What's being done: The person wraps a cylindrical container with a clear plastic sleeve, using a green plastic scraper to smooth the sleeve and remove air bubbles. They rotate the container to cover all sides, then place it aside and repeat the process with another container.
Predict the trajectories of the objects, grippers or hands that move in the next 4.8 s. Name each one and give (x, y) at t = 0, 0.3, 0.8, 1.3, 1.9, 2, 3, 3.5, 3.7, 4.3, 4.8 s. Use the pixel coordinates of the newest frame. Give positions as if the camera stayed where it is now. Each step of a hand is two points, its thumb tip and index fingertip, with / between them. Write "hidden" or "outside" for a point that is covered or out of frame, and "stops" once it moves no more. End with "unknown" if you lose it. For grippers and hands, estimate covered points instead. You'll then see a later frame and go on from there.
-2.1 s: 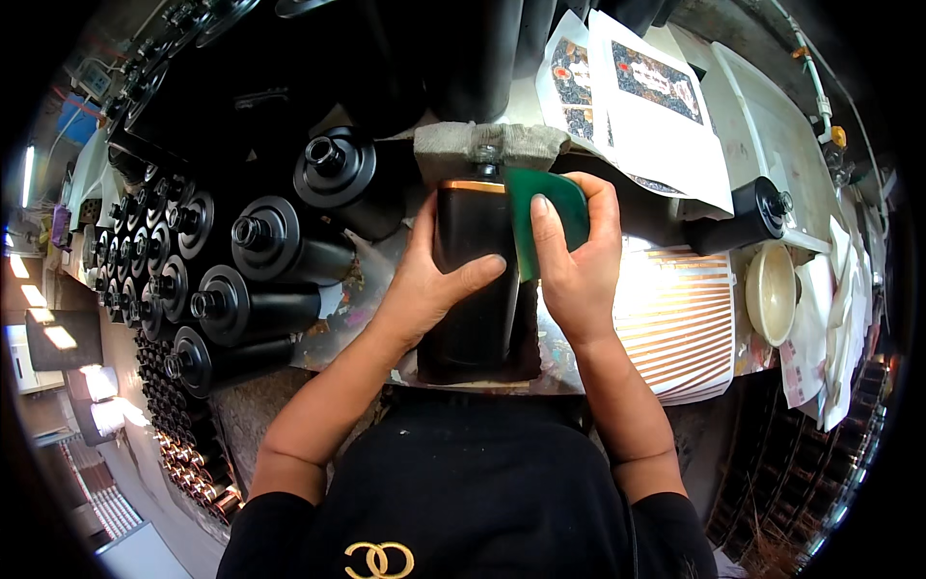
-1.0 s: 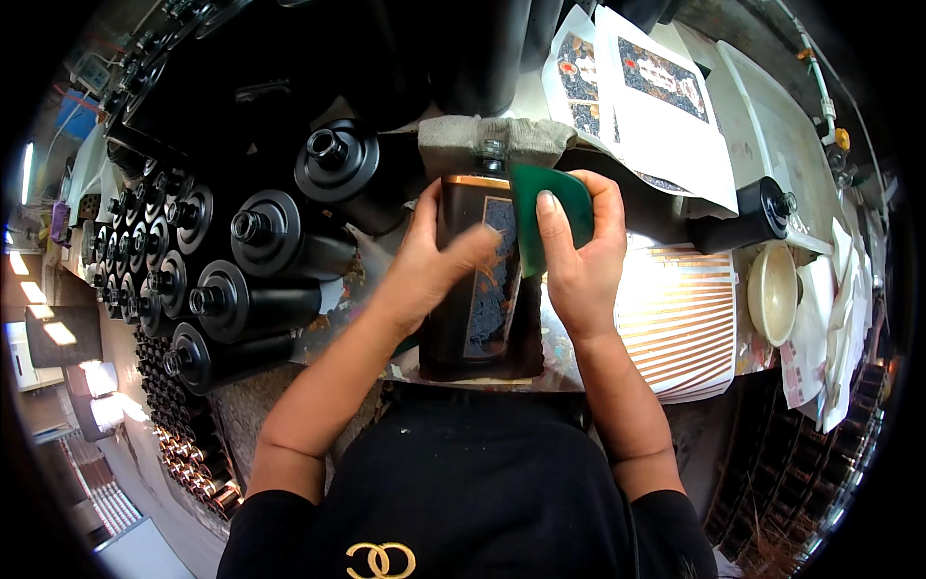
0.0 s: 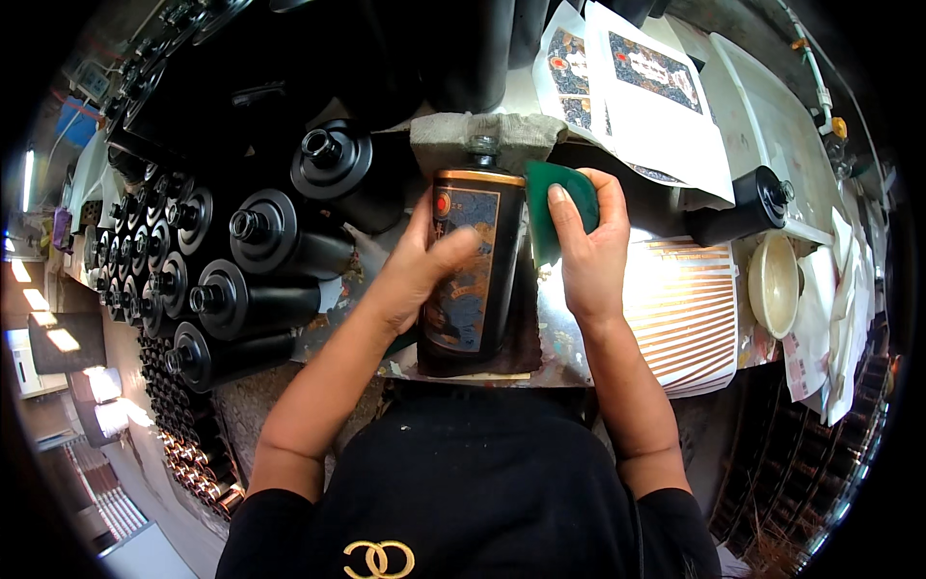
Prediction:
black bottle with decorated label: (472, 261) (469, 260) (460, 258) (467, 249) (474, 237) (457, 234) (465, 239) (478, 246) (477, 247) (486, 247) (487, 247)
green plastic scraper: (557, 207) (550, 209) (549, 220) (523, 330) (547, 373) (570, 404) (627, 435) (631, 456) (651, 466) (539, 429) (535, 416)
gold trim strip: hidden hidden hidden hidden hidden hidden hidden (665, 405) (678, 413) (486, 349) (493, 337)
left hand: (474, 229)/(461, 192) (477, 243)/(443, 187) (426, 219)/(442, 200) (466, 371)/(482, 276) (475, 307)/(428, 222) (461, 314)/(412, 227) (458, 306)/(424, 227) (480, 323)/(431, 230) (481, 330)/(424, 240) (478, 366)/(433, 256) (465, 338)/(439, 262)
right hand: (555, 190)/(569, 183) (548, 190)/(564, 181) (552, 199)/(556, 194) (517, 235)/(479, 258) (531, 299)/(509, 282) (564, 347)/(548, 324) (644, 396)/(633, 396) (636, 424)/(627, 424) (664, 421)/(651, 414) (519, 349)/(498, 335) (521, 344)/(517, 327)

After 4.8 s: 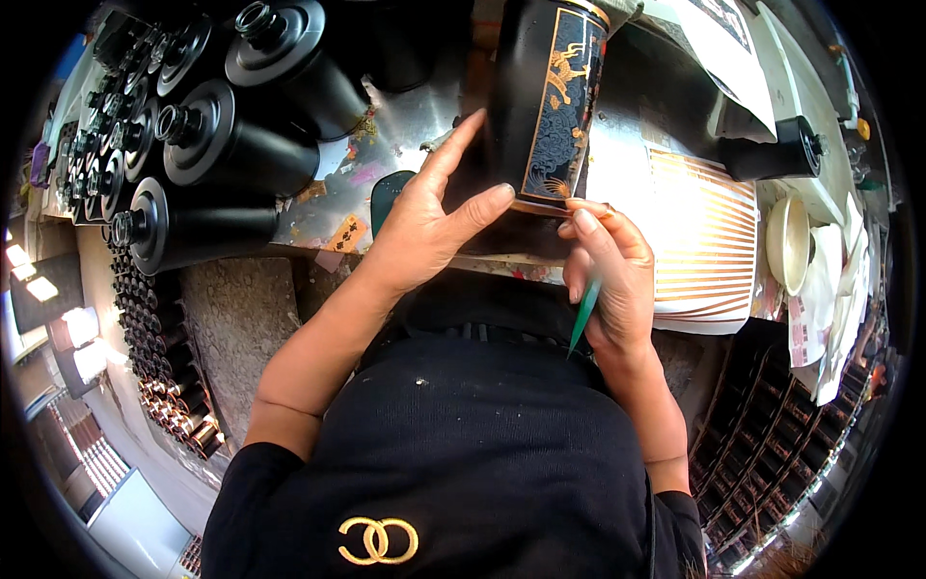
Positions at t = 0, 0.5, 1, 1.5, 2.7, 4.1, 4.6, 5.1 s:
green plastic scraper: (584, 313) (572, 305) (561, 303) (563, 304) (604, 304) (597, 300) stops
gold trim strip: (541, 208) (538, 211) (526, 209) (517, 205) (563, 213) (544, 210) (564, 212) (544, 211)
left hand: (514, 200)/(477, 121) (517, 203)/(478, 120) (513, 199)/(479, 122) (491, 265)/(538, 237) (530, 211)/(489, 121) (532, 226)/(500, 108) (557, 218)/(504, 89) (524, 228)/(501, 127)
right hand: (577, 219)/(569, 202) (568, 213)/(573, 215) (548, 211)/(568, 204) (546, 212)/(565, 202) (617, 213)/(612, 211) (600, 210)/(594, 211) (597, 210)/(582, 196) (597, 213)/(586, 200)

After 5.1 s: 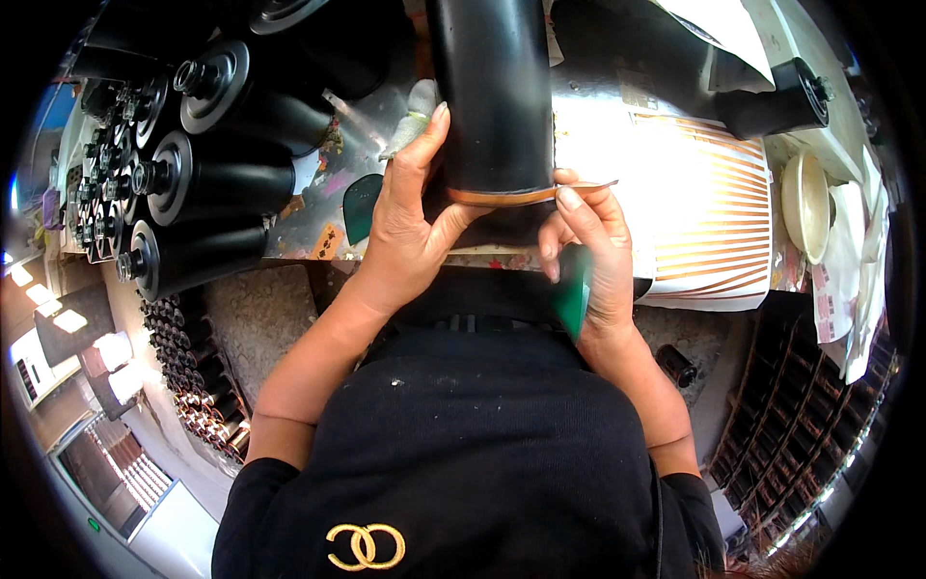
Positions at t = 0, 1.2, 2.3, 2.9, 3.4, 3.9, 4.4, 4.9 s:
green plastic scraper: (573, 292) (583, 289) (590, 283) (588, 266) (591, 263) (589, 262) (595, 214) (572, 228)
gold trim strip: (506, 197) (509, 197) (508, 194) (513, 192) (509, 194) (479, 195) (504, 192) (496, 195)
left hand: (490, 217)/(446, 118) (499, 206)/(460, 93) (481, 199)/(451, 108) (502, 197)/(445, 115) (493, 193)/(448, 116) (524, 189)/(449, 103) (470, 126)/(438, 92) (514, 136)/(471, 82)
right hand: (564, 192)/(555, 179) (576, 190)/(569, 185) (571, 187)/(566, 176) (533, 188)/(527, 152) (532, 186)/(522, 148) (532, 186)/(524, 150) (610, 183)/(600, 173) (571, 208)/(583, 199)

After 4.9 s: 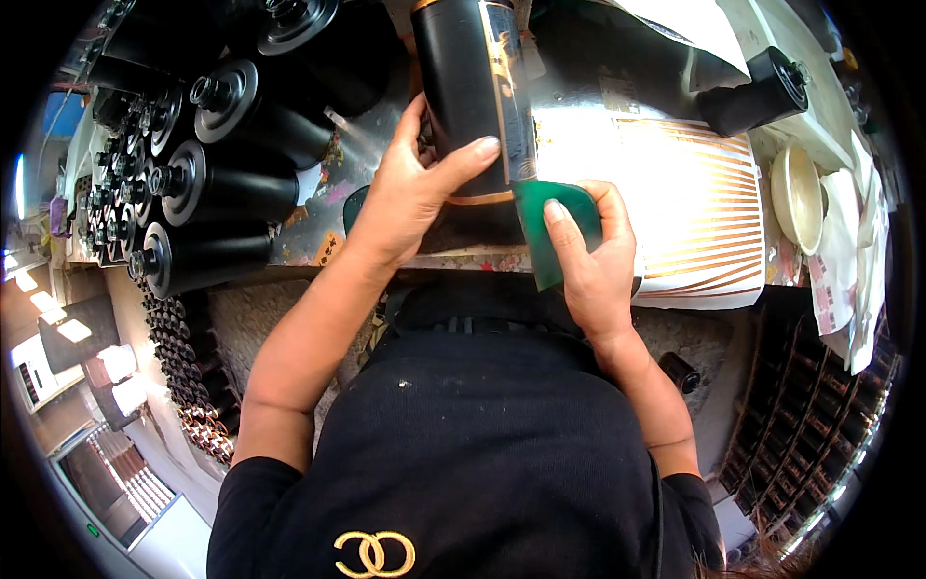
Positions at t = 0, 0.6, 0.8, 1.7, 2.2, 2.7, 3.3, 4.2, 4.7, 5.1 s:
black bottle with decorated label: (475, 98) (466, 100) (459, 98) (460, 99) (453, 100) (444, 102) (447, 101) (504, 193) (707, 406) (643, 437)
green plastic scraper: (554, 226) (545, 227) (543, 226) (532, 230) (532, 228) (527, 227) (528, 225) (596, 302) (675, 452) (627, 444)
gold trim strip: (482, 198) (468, 198) (462, 199) (459, 200) (454, 199) (446, 202) (450, 200) hidden hidden hidden
left hand: (493, 141)/(458, 96) (494, 118)/(440, 68) (474, 114)/(433, 73) (481, 108)/(444, 63) (478, 100)/(431, 52) (462, 105)/(427, 73) (460, 100)/(429, 70) (482, 234)/(493, 86) (607, 105)/(618, 73) (566, 183)/(570, 150)
right hand: (551, 207)/(564, 199) (538, 212)/(555, 206) (538, 212)/(555, 209) (528, 215)/(543, 214) (528, 214)/(545, 212) (523, 214)/(539, 211) (525, 211)/(541, 209) (574, 220)/(602, 164) (713, 413)/(717, 418) (658, 429)/(661, 432)

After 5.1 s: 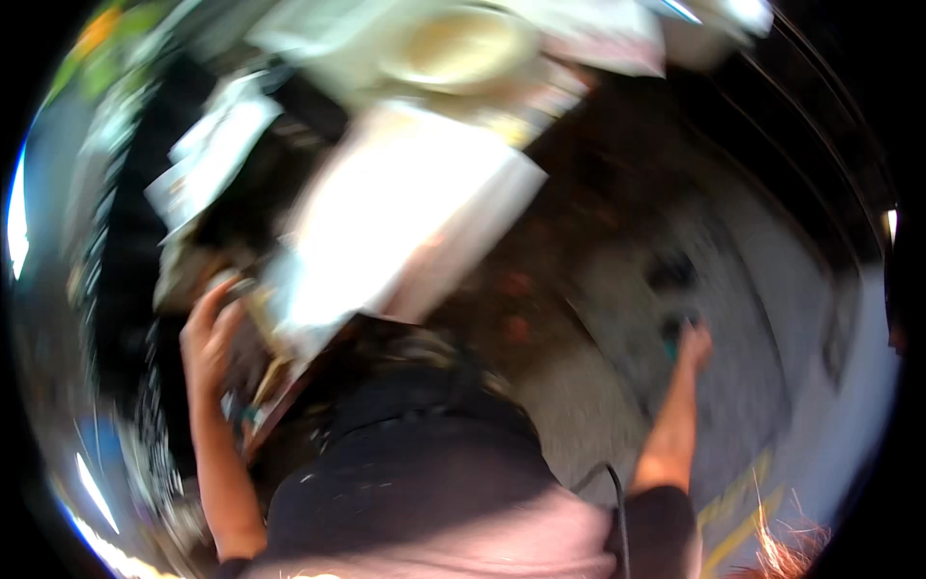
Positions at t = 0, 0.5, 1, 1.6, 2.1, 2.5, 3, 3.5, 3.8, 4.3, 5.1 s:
black bottle with decorated label: (677, 327) (661, 293) (653, 296) stops
plain black bottle: (304, 101) (304, 101) (272, 84) (200, 268) (221, 299) (206, 308) (206, 315) (217, 302) (219, 307) (230, 312) (225, 313)
green plastic scraper: (670, 349) (637, 324) (562, 271) (370, 305) (229, 329) (237, 338) (421, 247) (259, 307) (248, 308) outside (314, 60)
sheet of gold strips: (420, 210) (420, 210) (420, 210) (420, 210) (420, 210) (420, 210) (377, 179) (344, 190) stops
left hand: (233, 308)/(232, 284) (117, 217)/(115, 201) (242, 58)/(235, 52) (72, 297)/(57, 275) (243, 349)/(174, 331) (237, 348)/(169, 323) (230, 359)/(177, 339) (245, 351)/(177, 330) (246, 349)/(176, 326) (263, 355)/(192, 329) (259, 357)/(192, 330)
right hand: (681, 306)/(690, 304) (683, 283)/(697, 286) (561, 209)/(561, 190) (169, 336)/(175, 282) (181, 332)/(203, 307) (180, 326)/(196, 284) (387, 172)/(391, 166) (210, 299)/(221, 279) (204, 313)/(210, 283) outside (263, 49)/(291, 65)

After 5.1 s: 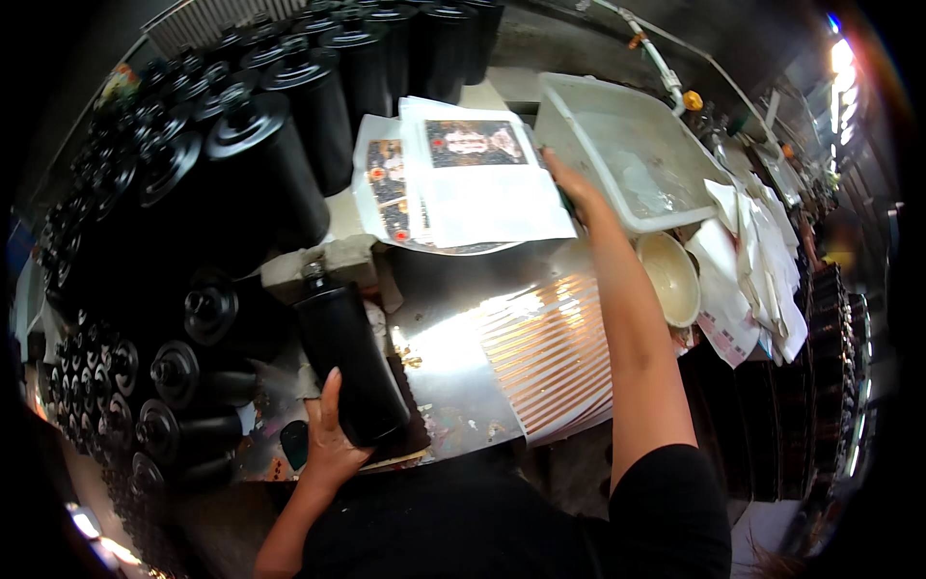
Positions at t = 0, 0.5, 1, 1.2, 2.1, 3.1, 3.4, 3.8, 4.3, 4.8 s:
plain black bottle: (352, 359) (351, 360) (347, 358) (344, 359) (354, 356) (343, 366) (352, 357) (340, 374) stops
green plastic scraper: (566, 201) (545, 239) (509, 300) (492, 328) (583, 181) (479, 325) (502, 394) (454, 468) (456, 480) hidden
white sheets of printed decals: (466, 177) (435, 161) (451, 197) (451, 202) (420, 224) stops
clear printed decal film: hidden hidden (525, 160) (525, 160) (551, 141) (387, 312) (388, 356) (317, 379) (322, 383) (339, 379)
left hand: (383, 432)/(331, 369) (388, 428)/(339, 365) (383, 426)/(332, 364) (383, 423)/(328, 364) (394, 426)/(339, 360) (373, 450)/(300, 366) (386, 430)/(331, 365) (306, 408)/(327, 390) (339, 414)/(349, 413) (291, 364)/(297, 344)
right hand: (546, 150)/(536, 175) (492, 213)/(482, 173) (443, 256)/(422, 242) (435, 283)/(434, 227) (582, 130)/(583, 125) (405, 274)/(407, 273) (411, 313)/(419, 315) (401, 379)/(384, 377) (393, 420)/(394, 417) (350, 325)/(372, 317)

